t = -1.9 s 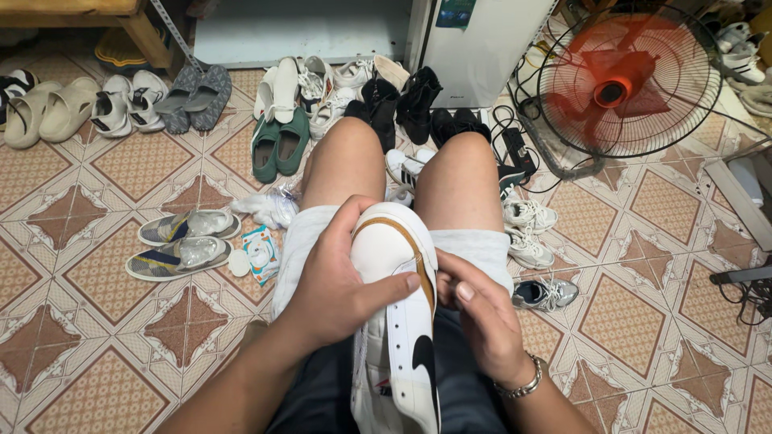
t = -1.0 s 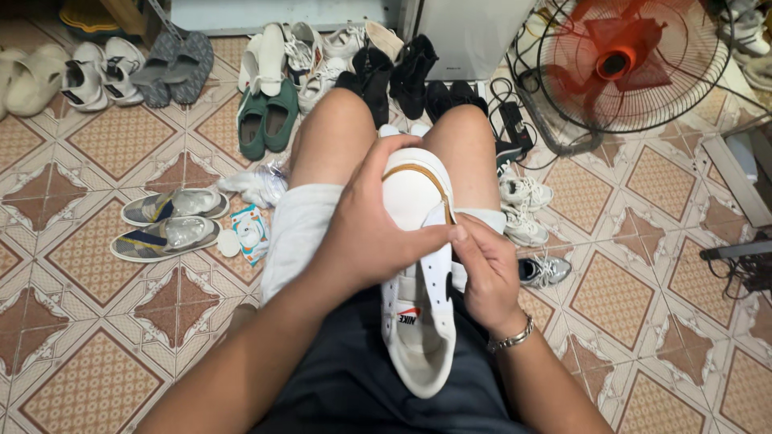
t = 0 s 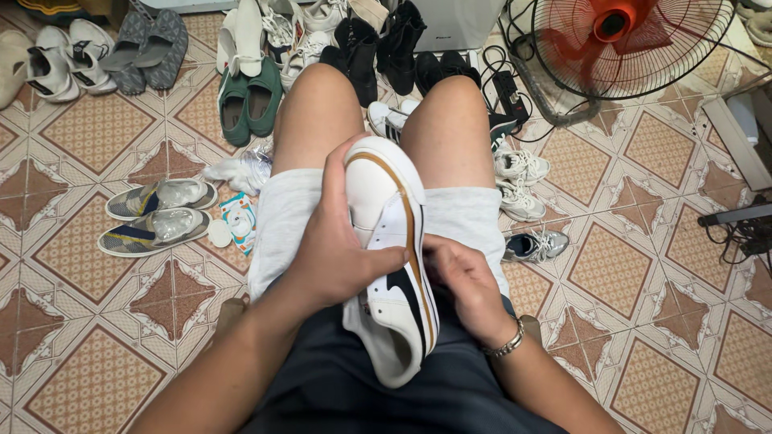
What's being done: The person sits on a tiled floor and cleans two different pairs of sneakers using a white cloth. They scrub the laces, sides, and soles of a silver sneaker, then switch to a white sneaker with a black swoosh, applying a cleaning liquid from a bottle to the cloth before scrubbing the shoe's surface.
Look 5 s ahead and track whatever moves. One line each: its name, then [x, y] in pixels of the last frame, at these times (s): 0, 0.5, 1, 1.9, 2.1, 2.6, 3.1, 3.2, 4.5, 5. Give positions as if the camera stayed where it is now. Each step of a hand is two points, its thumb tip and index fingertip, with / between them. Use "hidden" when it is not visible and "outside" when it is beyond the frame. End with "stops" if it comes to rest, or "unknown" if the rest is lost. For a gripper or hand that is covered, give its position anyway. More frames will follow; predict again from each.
white sneaker with black swoosh: [391, 262] [398, 259] [401, 261] [400, 276] [395, 281] [393, 286] [396, 289] [392, 294] [386, 302] [370, 291]
small white cleaning cloth: hidden hidden hidden hidden [442, 250] [421, 253] hidden hidden hidden [462, 280]
left hand: [408, 249]/[366, 137] [420, 245]/[372, 138] [420, 242]/[369, 139] [426, 236]/[371, 147] [417, 228]/[381, 151] [407, 222]/[375, 160] [406, 231]/[377, 173] [405, 233]/[373, 176] [390, 249]/[364, 201] [343, 254]/[328, 166]
right hand: [439, 254]/[411, 241] [428, 246]/[417, 260] [427, 241]/[411, 224] [434, 237]/[411, 248] [457, 241]/[433, 215] [433, 262]/[434, 252] [422, 233]/[424, 224] [419, 234]/[421, 227] [420, 286]/[418, 281] [452, 270]/[450, 265]

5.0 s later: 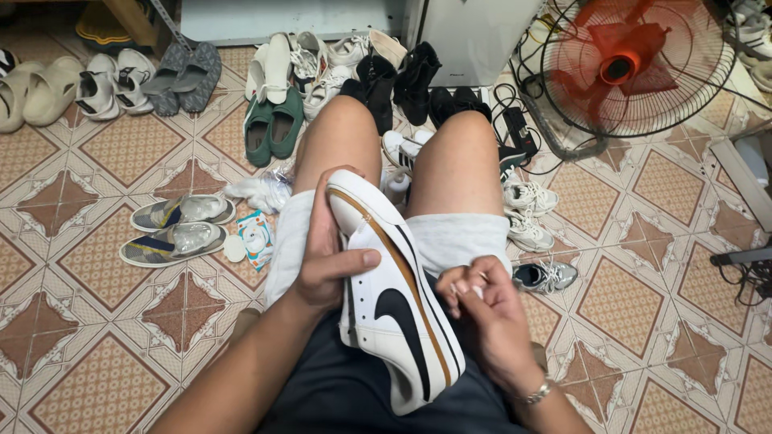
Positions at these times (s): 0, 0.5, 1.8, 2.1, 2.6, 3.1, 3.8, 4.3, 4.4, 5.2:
white sneaker with black swoosh: [392, 293] [399, 277] [417, 239] [400, 259] [398, 258] [398, 263] [397, 265] [393, 249] [400, 261] [402, 264]
small white cleaning cloth: [475, 293] hidden [475, 272] [459, 262] [433, 264] [427, 260] [413, 287] [406, 313] [431, 266] [431, 289]
left hand: [370, 256]/[359, 177] [410, 295]/[372, 187] [405, 252]/[388, 226] [402, 262]/[399, 239] [402, 279]/[406, 259] [413, 338]/[410, 276] [406, 350]/[405, 261] [397, 286]/[415, 256] [404, 300]/[418, 262] [397, 273]/[413, 274]
right hand: [466, 283]/[464, 279] [419, 349]/[424, 266] [469, 278]/[485, 237] [463, 268]/[470, 249] [426, 265]/[425, 257] [411, 262]/[409, 259] [401, 295]/[398, 294] [408, 298]/[406, 299] [442, 270]/[438, 269] [420, 294]/[417, 292]

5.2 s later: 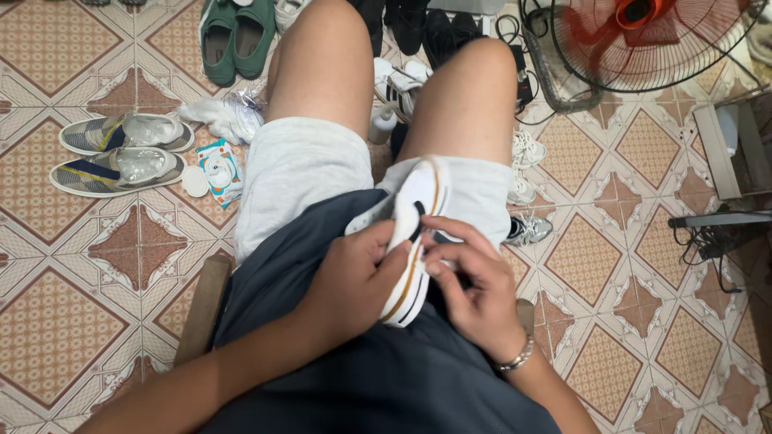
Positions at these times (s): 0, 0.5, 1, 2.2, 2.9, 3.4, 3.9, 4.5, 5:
white sneaker with black swoosh: [411, 235] [406, 227] [404, 231] [395, 226] [390, 233] stops
small white cleaning cloth: [442, 264] [413, 295] hidden [407, 301] [424, 256] [421, 270] [409, 289] hidden hidden
left hand: [406, 246]/[423, 247] [399, 238]/[402, 239] [398, 239]/[400, 241] [390, 226]/[403, 231] [385, 225]/[399, 231] [383, 224]/[398, 228] stops
right hand: [429, 270]/[426, 267] [413, 284]/[416, 285] [418, 277]/[420, 275] [410, 285]/[412, 287] [422, 269]/[418, 270] [421, 270]/[419, 272] [417, 279]/[416, 280] [410, 290]/[413, 292] [407, 293]/[410, 292]

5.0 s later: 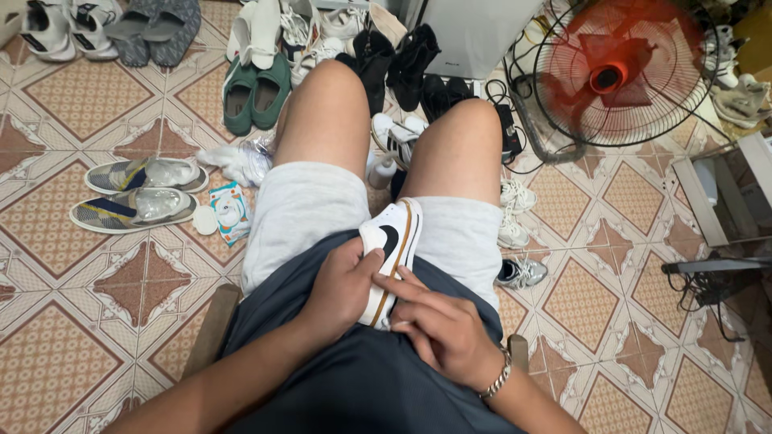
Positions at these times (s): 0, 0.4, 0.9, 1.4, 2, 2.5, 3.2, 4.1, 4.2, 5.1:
small white cleaning cloth: hidden hidden hidden hidden hidden hidden [407, 308] [407, 303] [410, 300] [438, 275]
left hand: [380, 248]/[393, 254] [378, 248]/[395, 251] [379, 248]/[395, 251] [380, 249]/[395, 254] [382, 248]/[397, 251] [380, 248]/[395, 249] [379, 246]/[393, 248] [383, 251]/[390, 252] [386, 252]/[388, 254] [396, 253]/[414, 246]
right hand: [406, 310]/[409, 308] [413, 303]/[410, 304] [407, 310]/[409, 310] [413, 309]/[411, 305] [411, 308]/[414, 307] [415, 308]/[415, 309] [414, 305]/[415, 305] [412, 304]/[411, 305] [411, 308]/[411, 306] [445, 277]/[443, 274]

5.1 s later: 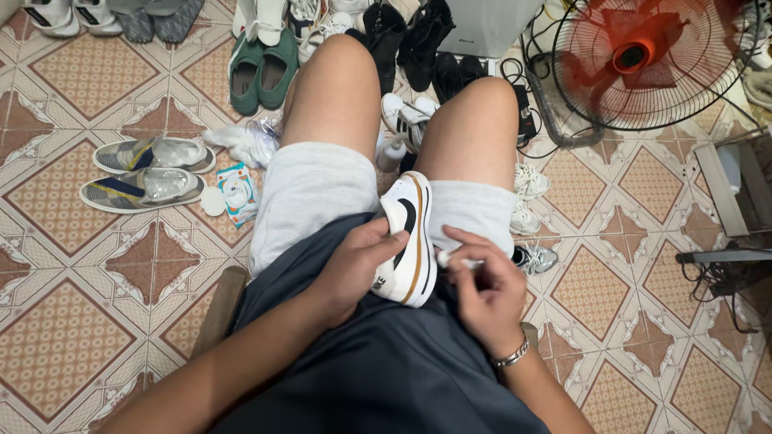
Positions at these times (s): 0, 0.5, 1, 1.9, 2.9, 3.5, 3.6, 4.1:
white sneaker with black swoosh: [408, 239] [425, 239] [413, 230] [430, 236] [386, 291] hidden hidden hidden
small white cleaning cloth: [446, 259] [494, 261] [503, 262] [518, 264] [613, 176] [424, 109] [407, 120] [404, 129]
flat plastic cleaner bottle with colorful label: hidden hidden hidden hidden hidden [399, 81] [388, 98] [381, 33]
left hand: [405, 236]/[422, 228] [422, 258]/[436, 213] [429, 264]/[427, 212] [431, 272]/[432, 214] [370, 252]/[383, 252] [343, 149]/[348, 131] [353, 158]/[360, 146] [361, 133]/[357, 115]
right hand: [453, 261]/[452, 258] [493, 258]/[493, 253] [456, 269]/[456, 267] [523, 267]/[518, 264] [613, 185]/[611, 193] [422, 113]/[434, 113] [400, 117]/[413, 117] [398, 126]/[402, 124]

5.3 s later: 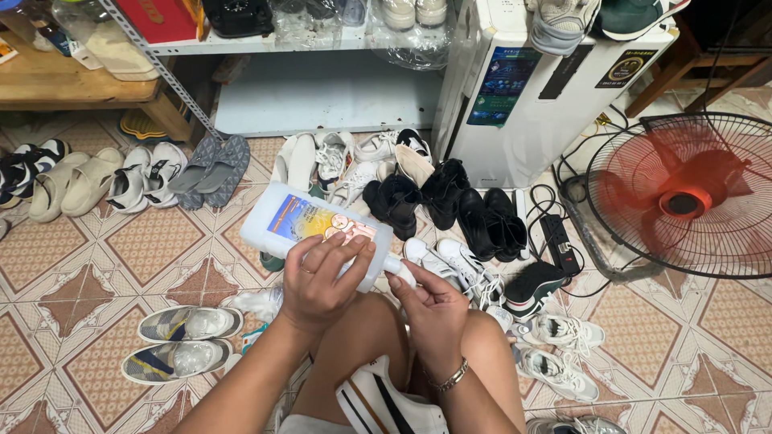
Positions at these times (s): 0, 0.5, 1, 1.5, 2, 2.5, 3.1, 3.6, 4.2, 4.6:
white sneaker with black swoosh: [392, 404] [392, 404] [392, 404] [392, 404] [413, 420] [411, 394] [423, 420] [430, 419] stops
small white cleaning cloth: [404, 275] [441, 276] [445, 274] [442, 254] [488, 295] outside outside outside outside outside
flat plastic cleaner bottle with colorful label: [316, 235] [349, 247] [372, 290] [377, 280] hidden hidden hidden hidden hidden hidden
left hand: [361, 263]/[371, 244] [359, 266]/[348, 241] [372, 301]/[375, 285] [341, 320]/[356, 272] outside/[349, 430] outside outside outside stops
right hand: [397, 283]/[402, 262] [431, 281]/[438, 265] [440, 286]/[444, 268] [438, 263]/[450, 244] [482, 301]/[484, 282] [551, 432]/[561, 407] outside outside outside outside

